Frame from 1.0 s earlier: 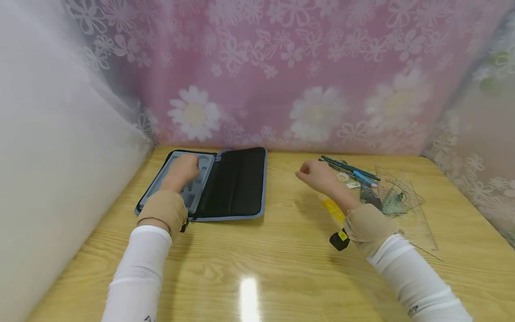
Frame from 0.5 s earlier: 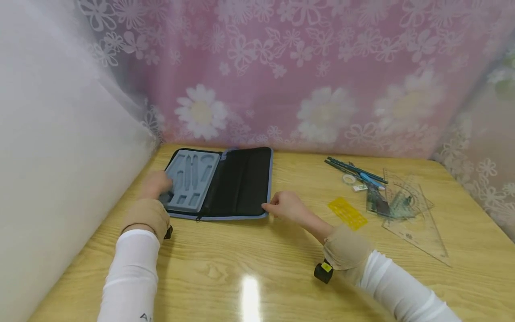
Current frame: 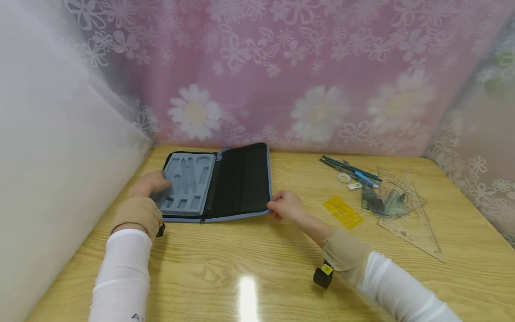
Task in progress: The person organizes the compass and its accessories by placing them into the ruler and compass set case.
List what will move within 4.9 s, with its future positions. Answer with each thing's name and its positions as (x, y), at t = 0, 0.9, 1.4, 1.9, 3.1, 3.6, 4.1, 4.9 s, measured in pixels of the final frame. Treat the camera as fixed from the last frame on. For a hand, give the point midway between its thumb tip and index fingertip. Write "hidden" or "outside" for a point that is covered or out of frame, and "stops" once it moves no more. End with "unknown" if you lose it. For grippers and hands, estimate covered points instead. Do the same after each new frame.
blue zippered compass set case: (216, 183) (231, 192) (234, 192) (233, 193) (242, 192) (251, 191) (264, 189) (277, 188)
right hand: (274, 205) (302, 183) (303, 174) (247, 214) (277, 205) (290, 194) (310, 191) (323, 188)

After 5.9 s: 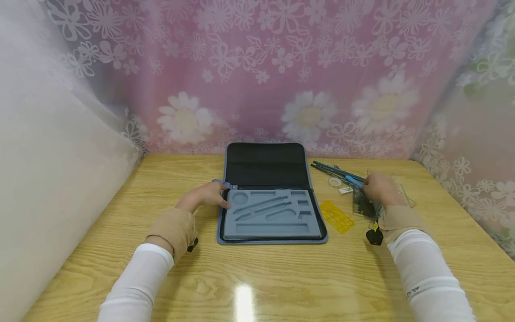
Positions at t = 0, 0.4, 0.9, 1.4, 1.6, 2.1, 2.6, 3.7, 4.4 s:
small blue utility knife: (354, 182) (354, 182) (354, 182) (352, 181) (354, 180) (353, 176) (317, 178) (277, 215) (278, 215)
right hand: (373, 190) (365, 185) (368, 191) (362, 189) (364, 187) (359, 179) (323, 183) (288, 213) (289, 212)

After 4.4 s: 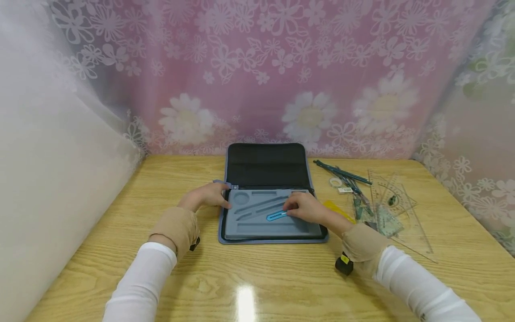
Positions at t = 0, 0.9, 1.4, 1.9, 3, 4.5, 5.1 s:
small white eraser: (345, 190) (345, 190) (345, 190) (339, 188) (298, 189) (297, 194) (299, 194)
right hand: (290, 212) (335, 180) (346, 191) (346, 191) (306, 190) (307, 194) (317, 185)

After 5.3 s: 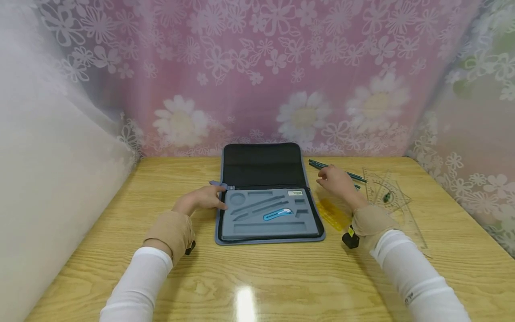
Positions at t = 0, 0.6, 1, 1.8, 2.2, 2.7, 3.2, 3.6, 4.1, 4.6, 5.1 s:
small roll of tape: (330, 181) (330, 181) (327, 181) (308, 175) (273, 183) (244, 196) (236, 196) stops
right hand: (322, 178) (333, 186) (334, 184) (314, 178) (277, 183) (249, 197) (241, 199) (242, 199) (246, 196) stops

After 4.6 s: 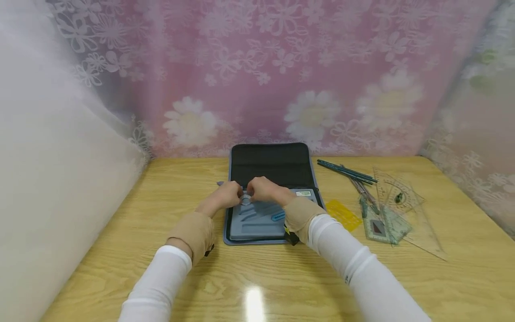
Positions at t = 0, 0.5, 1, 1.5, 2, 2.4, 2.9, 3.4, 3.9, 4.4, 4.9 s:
clear plastic template ruler: (374, 221) (374, 221) (374, 221) (374, 221) (374, 223) (370, 220) (365, 212) (351, 191) (313, 152) (286, 140) (276, 145)
right hand: (253, 197) (256, 198) (313, 186) (376, 219) (384, 227) (385, 222) (376, 214) (361, 190) (324, 151) (298, 139) (292, 144)

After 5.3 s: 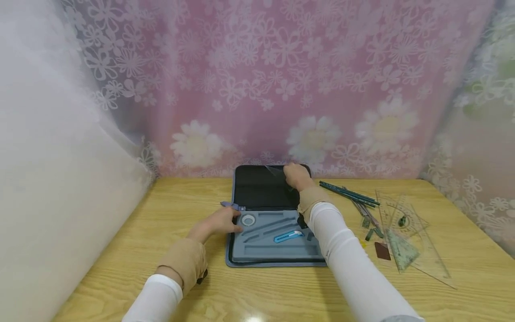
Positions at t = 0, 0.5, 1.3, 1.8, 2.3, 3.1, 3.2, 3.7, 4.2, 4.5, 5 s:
clear plastic template ruler: (278, 174) (278, 171) (278, 178) (282, 192) stops
right hand: (291, 176) (294, 168) (294, 179) (298, 176) (339, 173) (418, 216) (419, 222) (419, 228) (415, 221) stops

